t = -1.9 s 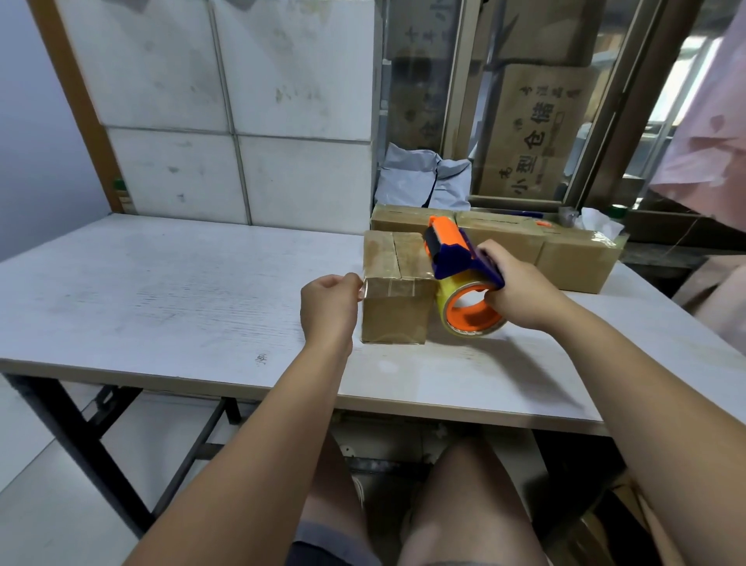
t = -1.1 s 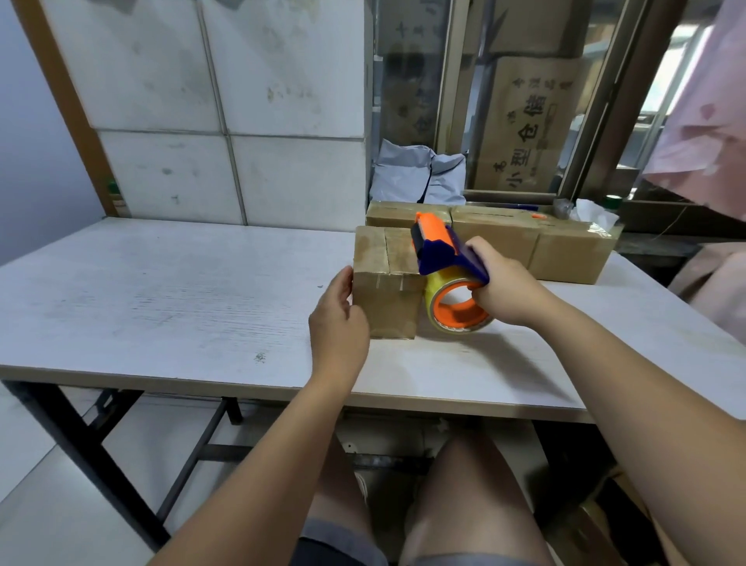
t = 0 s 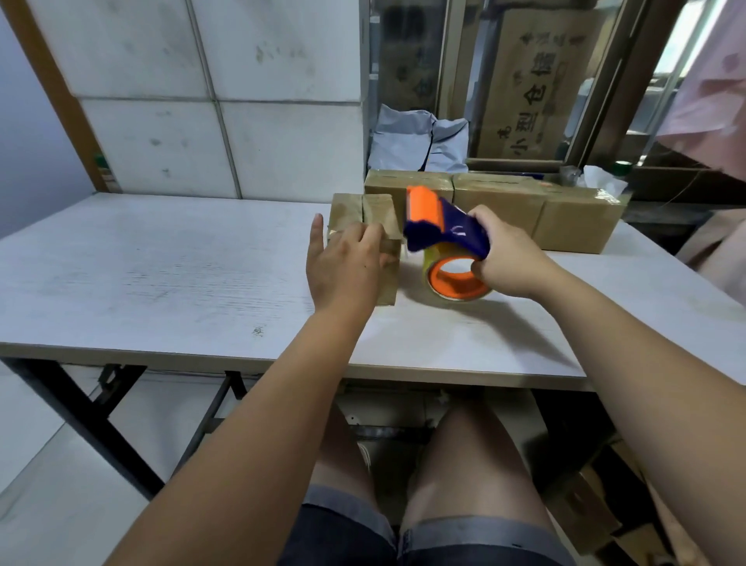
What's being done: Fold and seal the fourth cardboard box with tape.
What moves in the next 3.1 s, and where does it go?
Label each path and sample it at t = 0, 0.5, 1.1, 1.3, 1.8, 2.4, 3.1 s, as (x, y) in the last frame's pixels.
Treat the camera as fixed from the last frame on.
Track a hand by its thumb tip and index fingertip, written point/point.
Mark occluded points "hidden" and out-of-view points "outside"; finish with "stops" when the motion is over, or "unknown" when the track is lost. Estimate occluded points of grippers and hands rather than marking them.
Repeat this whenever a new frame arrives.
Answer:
small brown cardboard box: (364, 249) (365, 248) (364, 247) (364, 247) (373, 241) (381, 243) (390, 242)
blue and orange tape dispenser with yellow roll: (450, 245) (473, 246) (478, 267) (478, 267) (480, 259) (480, 282) (481, 300)
left hand: (387, 242)/(373, 237) (382, 261)/(369, 250) (405, 271)/(402, 215) (395, 269)/(395, 232) (404, 270)/(420, 215) (428, 300)/(411, 266) (422, 278)/(408, 266)
right hand: (476, 266)/(465, 236) (493, 269)/(484, 236) (501, 255)/(460, 226) (501, 254)/(458, 233) (494, 241)/(451, 228) (502, 250)/(471, 269) (503, 305)/(485, 308)

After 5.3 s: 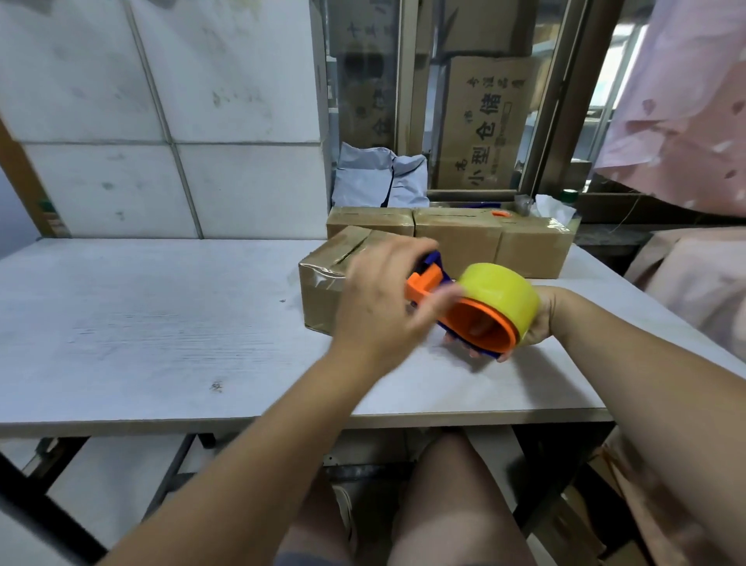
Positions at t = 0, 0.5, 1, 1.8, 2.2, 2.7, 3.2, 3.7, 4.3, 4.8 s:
blue and orange tape dispenser with yellow roll: (476, 306) (468, 309) (463, 308) (448, 288) (453, 304) (450, 307) (445, 311) (444, 315) (427, 347) (406, 342)
left hand: (460, 275)/(430, 249) (473, 278)/(462, 268) (447, 261)/(438, 273) (400, 217)/(402, 230) (371, 171)/(375, 183) (347, 175)/(351, 184) (358, 166)/(358, 173) (360, 163)/(361, 173) (407, 278)/(408, 277) (412, 316)/(433, 272)
right hand: (493, 325)/(454, 339) (468, 338)/(453, 343) (456, 321)/(448, 337) (446, 307)/(426, 312) (455, 334)/(436, 330) (458, 345)/(436, 339) (452, 343)/(431, 340) (450, 342)/(430, 341) (447, 321)/(408, 328) (414, 302)/(404, 258)

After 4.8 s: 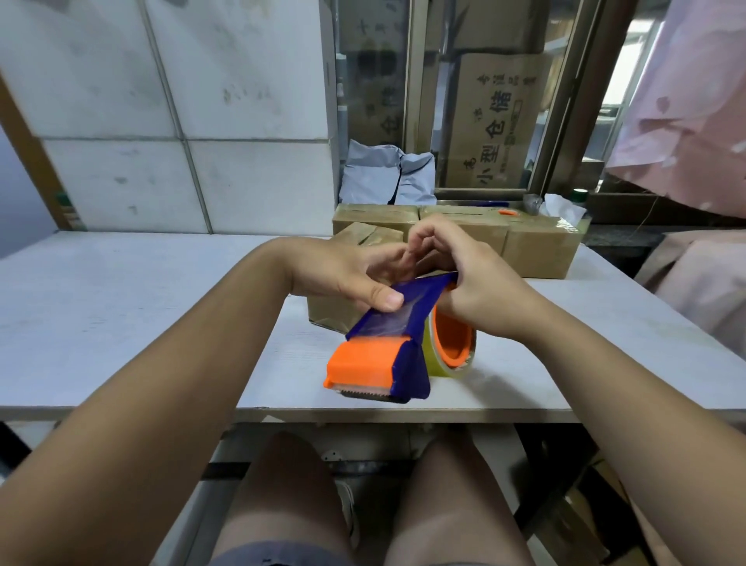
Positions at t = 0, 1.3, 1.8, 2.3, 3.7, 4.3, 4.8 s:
blue and orange tape dispenser with yellow roll: (406, 338) (387, 351) (377, 366) (419, 323) (483, 310) stops
right hand: (415, 299)/(405, 254) (417, 317)/(359, 259) (408, 335)/(351, 317) (432, 326)/(403, 281) (487, 310)/(508, 264) (432, 268)/(411, 237) (411, 266)/(395, 251)

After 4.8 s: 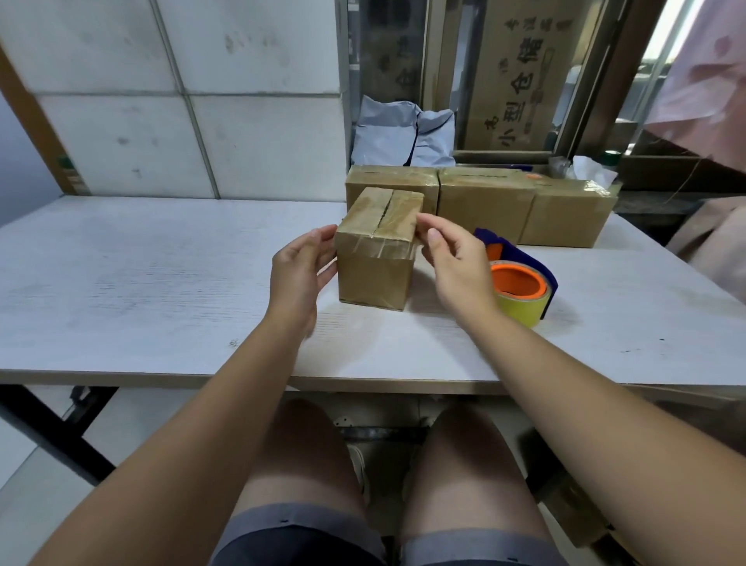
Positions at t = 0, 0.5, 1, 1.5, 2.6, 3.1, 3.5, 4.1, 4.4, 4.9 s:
small brown cardboard box: (379, 249) (375, 246) (378, 245) (378, 245) (377, 248) (379, 244) (377, 242) (372, 236) (372, 236) (371, 230)
left hand: (315, 233)/(337, 228) (406, 265)/(384, 227) (389, 268)/(382, 232) (392, 263)/(382, 232) (335, 244)/(339, 223) (345, 245)/(355, 225) (356, 244)/(356, 230) (357, 244)/(351, 230) (359, 247)/(354, 230) (366, 214)/(352, 236)
right hand: (432, 230)/(415, 214) (418, 238)/(419, 225) (413, 244)/(423, 234) (410, 255)/(415, 237) (427, 244)/(408, 228) (416, 251)/(408, 227) (410, 250)/(407, 236) (401, 244)/(411, 236) (405, 246)/(408, 238) (404, 221)/(411, 238)

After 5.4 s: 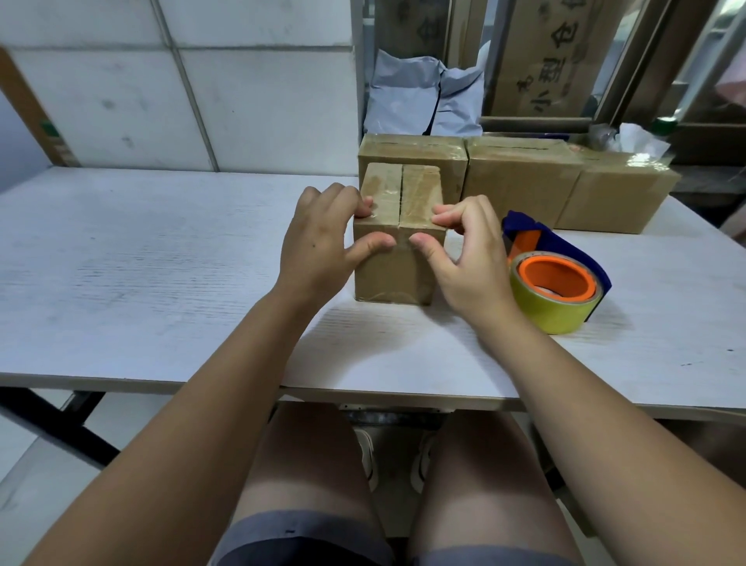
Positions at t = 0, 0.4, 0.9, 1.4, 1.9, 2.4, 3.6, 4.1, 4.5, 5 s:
small brown cardboard box: (399, 235) (399, 233) (399, 233) (382, 250) (385, 244) (387, 250) (419, 242) (422, 231) stops
blue and orange tape dispenser with yellow roll: (554, 275) (554, 275) (554, 275) (554, 275) (554, 275) (554, 275) (546, 278) (545, 216) (563, 193) (567, 187)
left hand: (397, 234)/(362, 216) (397, 234)/(364, 216) (391, 224)/(366, 220) (374, 235)/(392, 222) (303, 203)/(323, 205) (366, 255)/(371, 226) (429, 244)/(412, 234) (445, 209)/(448, 185) (534, 172)/(503, 127) (417, 158)/(433, 159)
right hand: (415, 231)/(434, 224) (414, 236)/(433, 224) (422, 221)/(434, 224) (462, 224)/(444, 210) (444, 234)/(439, 198) (387, 243)/(402, 217) (556, 277)/(557, 263) (562, 230)/(579, 215) (573, 233)/(603, 151) (582, 228)/(609, 135)

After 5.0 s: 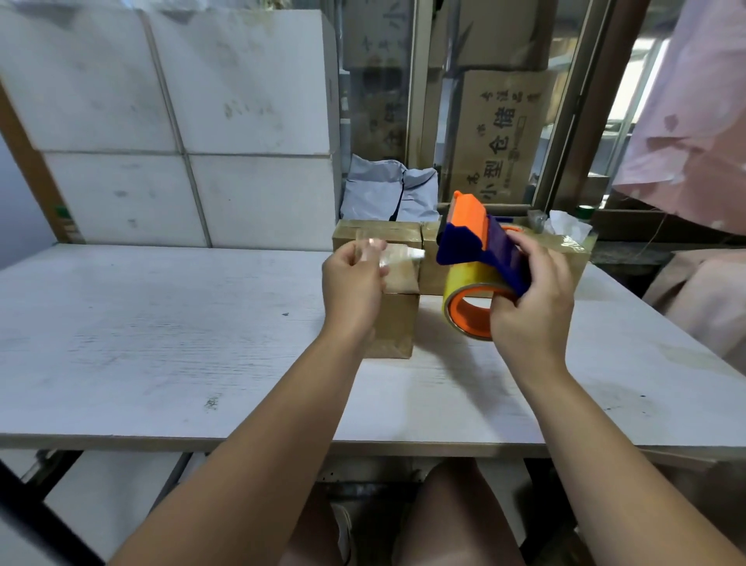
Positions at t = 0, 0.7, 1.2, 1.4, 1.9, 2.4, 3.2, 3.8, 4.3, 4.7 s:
blue and orange tape dispenser with yellow roll: (481, 267) (468, 262) (482, 274) (478, 283) (466, 302) (465, 306) (467, 306) (469, 305) (474, 304) (465, 306)
left hand: (373, 245)/(385, 245) (314, 267)/(324, 268) (333, 273)/(342, 267) (333, 277)/(340, 272) (338, 288)/(338, 285) (339, 302)/(326, 279) (380, 317)/(320, 276) (382, 303)/(341, 279) (394, 320)/(375, 290) (392, 307)/(364, 270)
right hand: (501, 296)/(508, 230) (503, 285)/(489, 220) (513, 292)/(499, 231) (506, 299)/(494, 241) (496, 316)/(483, 265) (493, 327)/(482, 276) (493, 330)/(484, 279) (493, 330)/(485, 279) (495, 329)/(490, 279) (485, 330)/(484, 283)

